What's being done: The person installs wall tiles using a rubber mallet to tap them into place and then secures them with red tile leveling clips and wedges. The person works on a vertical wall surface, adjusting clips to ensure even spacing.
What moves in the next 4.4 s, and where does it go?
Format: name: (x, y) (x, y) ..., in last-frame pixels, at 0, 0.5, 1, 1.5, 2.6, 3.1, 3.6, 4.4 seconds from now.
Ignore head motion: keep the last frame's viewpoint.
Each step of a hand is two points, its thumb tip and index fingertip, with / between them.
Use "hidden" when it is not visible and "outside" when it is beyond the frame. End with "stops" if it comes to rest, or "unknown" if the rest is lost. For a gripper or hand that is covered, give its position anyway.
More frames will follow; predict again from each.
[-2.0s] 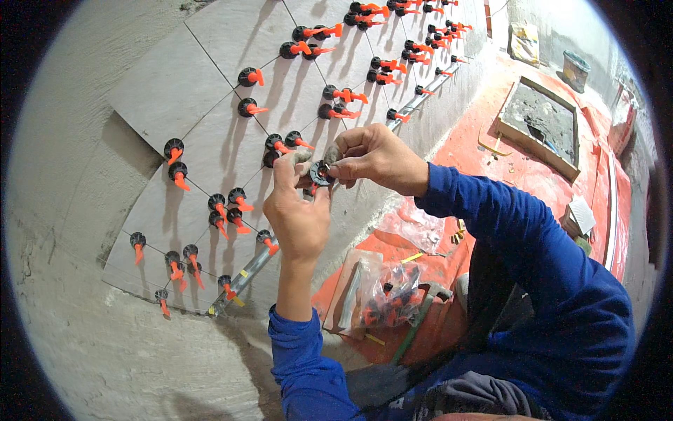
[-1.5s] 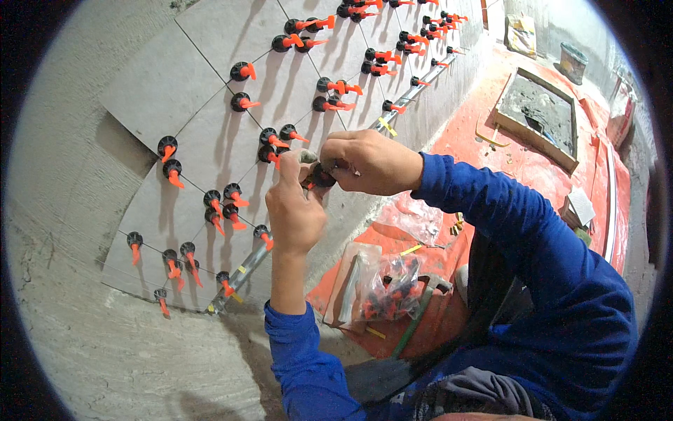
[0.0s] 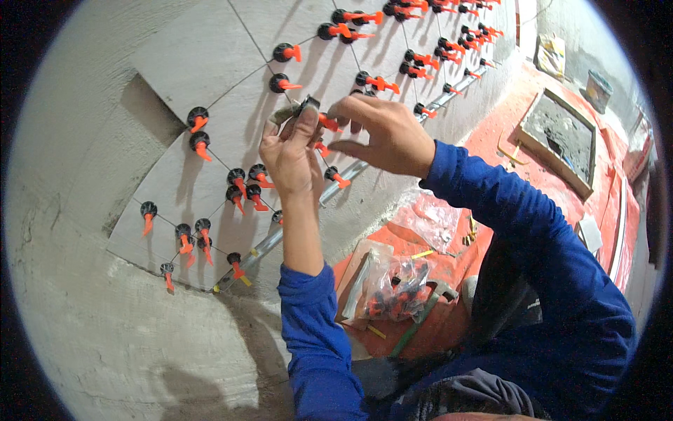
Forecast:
black and orange tile leveling clip: (316, 114) (270, 64) (280, 55) (276, 56) (266, 64) (263, 69) stops
left hand: (309, 111)/(301, 108) (260, 87)/(259, 87) (271, 88)/(257, 81) (278, 94)/(259, 81) (279, 105)/(237, 82) (278, 95)/(238, 78) (276, 71)/(259, 73) (272, 72)/(258, 77)
right hand: (334, 146)/(334, 118) (285, 61)/(283, 57) (287, 49)/(279, 47) (286, 49)/(280, 46) (286, 63)/(280, 60) (289, 72)/(281, 54) (265, 83)/(287, 71) (268, 84)/(284, 69)

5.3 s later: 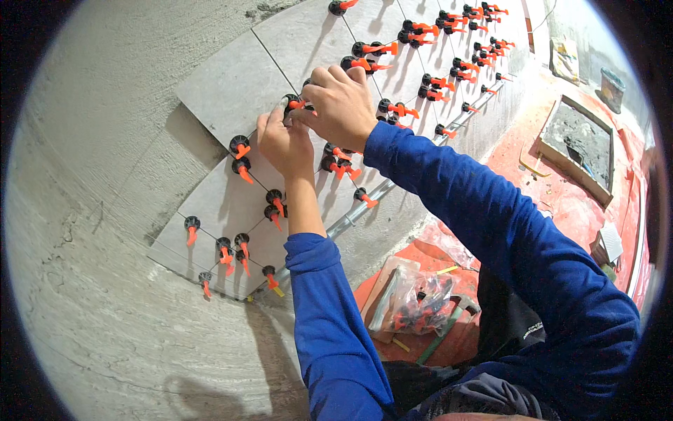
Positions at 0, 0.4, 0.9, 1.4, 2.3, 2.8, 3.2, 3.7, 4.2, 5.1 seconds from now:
left hand: (298, 113)/(290, 104) (297, 110)/(288, 101) (236, 167)/(229, 165) (232, 171)/(224, 151) (235, 172)/(233, 152) (235, 149)/(229, 135) (240, 146)/(238, 130) stops
right hand: (305, 114)/(308, 100) (306, 112)/(298, 96) (344, 95)/(338, 86) (378, 81)/(366, 72) (348, 110)/(337, 98) (243, 153)/(274, 150) (242, 149)/(256, 148) (242, 154)/(256, 143) (255, 157)/(246, 148) (254, 148)/(239, 139)

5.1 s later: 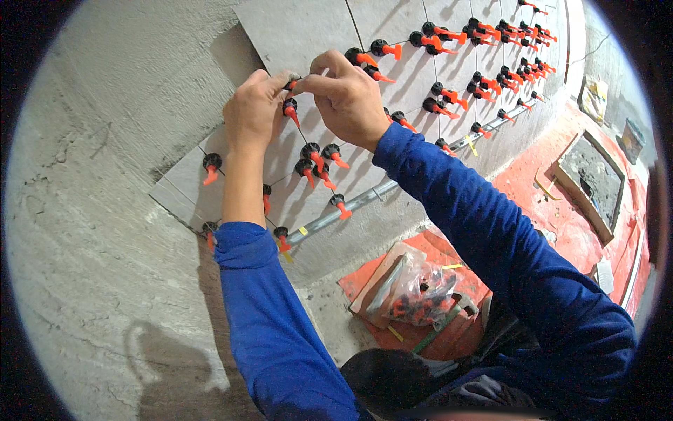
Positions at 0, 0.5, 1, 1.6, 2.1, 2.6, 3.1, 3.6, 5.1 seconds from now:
left hand: (285, 89)/(290, 74) (268, 92)/(268, 73) (277, 97)/(275, 74) (281, 91)/(290, 76) (279, 93)/(288, 76) (272, 102)/(281, 79) (285, 122)/(278, 108) (288, 123)/(280, 106) (465, 191)/(449, 198)
right hand: (307, 95)/(295, 80) (285, 99)/(313, 90) (287, 101)/(311, 93) (298, 104)/(298, 91) (310, 101)/(292, 88) (306, 107)/(287, 94) (303, 140)/(301, 116) (299, 126)/(291, 115) (455, 271)/(443, 266)

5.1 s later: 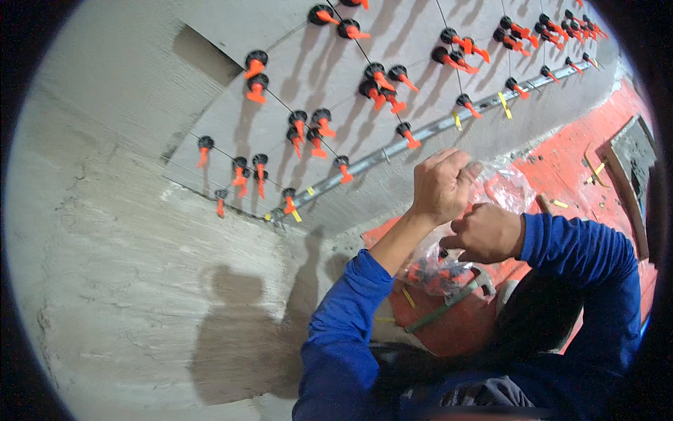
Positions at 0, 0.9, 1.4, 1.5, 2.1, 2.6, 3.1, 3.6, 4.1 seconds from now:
black and orange tile leveling clip: hidden hidden (447, 235) (444, 251) (452, 145) (407, 46) (370, 58) (208, 95) (244, 57)
left hand: (478, 165)/(460, 171) (439, 253)/(439, 246) (448, 249)/(448, 232) (443, 261)/(446, 245) (462, 149)/(459, 136) (418, 52)/(401, 43) (374, 52)/(368, 46) (220, 79)/(220, 75) (260, 59)/(252, 42)
right hand: (462, 253)/(450, 245) (478, 233)/(469, 220) (478, 235)/(463, 218) (477, 235)/(462, 216) (468, 175)/(464, 135) (438, 69)/(433, 62) (422, 72)/(417, 46) (367, 90)/(347, 68) (275, 57)/(270, 53)

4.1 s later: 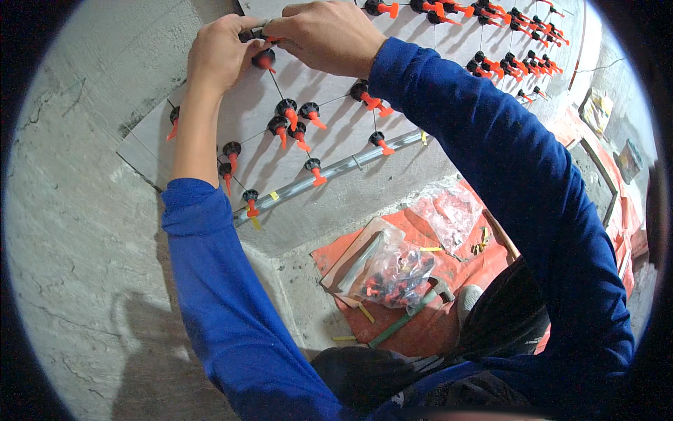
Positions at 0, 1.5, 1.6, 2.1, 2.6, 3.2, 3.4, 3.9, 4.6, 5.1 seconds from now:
black and orange tile leveling clip: (248, 35) (250, 37) (241, 36) (208, 116) (243, 44) (249, 42) (248, 43) (258, 134) (455, 99) (214, 94)
left hand: (264, 41)/(261, 22) (261, 43)/(260, 23) (253, 38)/(250, 18) (242, 83)/(226, 91) (260, 48)/(263, 28) (261, 44)/(267, 27) (259, 45)/(265, 28) (282, 111)/(273, 95) (479, 93)/(471, 78) (238, 68)/(223, 47)
right hand: (291, 37)/(285, 33) (299, 32)/(263, 31) (312, 22)/(275, 11) (412, 151)/(401, 138) (273, 59)/(299, 49) (263, 51)/(284, 49) (263, 52)/(283, 47) (383, 188)/(374, 162) (458, 142)/(456, 121) (440, 126)/(437, 110)

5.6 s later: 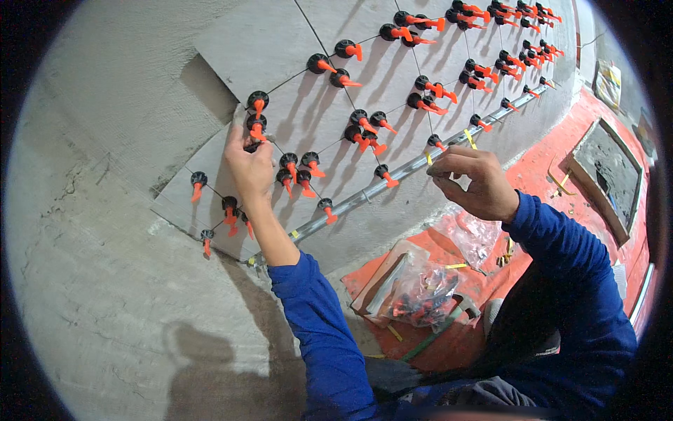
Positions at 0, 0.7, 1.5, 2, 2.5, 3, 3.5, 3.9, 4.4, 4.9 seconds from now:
black and orange tile leveling clip: (253, 145) (252, 147) (254, 185) (385, 173) (310, 89) (314, 79) (316, 80) (351, 179) (392, 178) (396, 135)
left hand: (266, 147)/(249, 112) (264, 144)/(256, 117) (257, 158)/(256, 152) (388, 147)/(384, 125) (328, 76)/(315, 76) (325, 74)/(320, 68) (323, 75)/(317, 66) (360, 145)/(348, 127) (392, 141)/(387, 128) (409, 150)/(386, 118)
right hand: (440, 181)/(434, 174) (436, 190)/(429, 182) (414, 209)/(405, 190) (401, 208)/(391, 168) (349, 82)/(348, 64) (341, 72)/(334, 68) (339, 71)/(331, 63) (385, 193)/(378, 165) (411, 207)/(399, 173) (424, 136)/(419, 144)

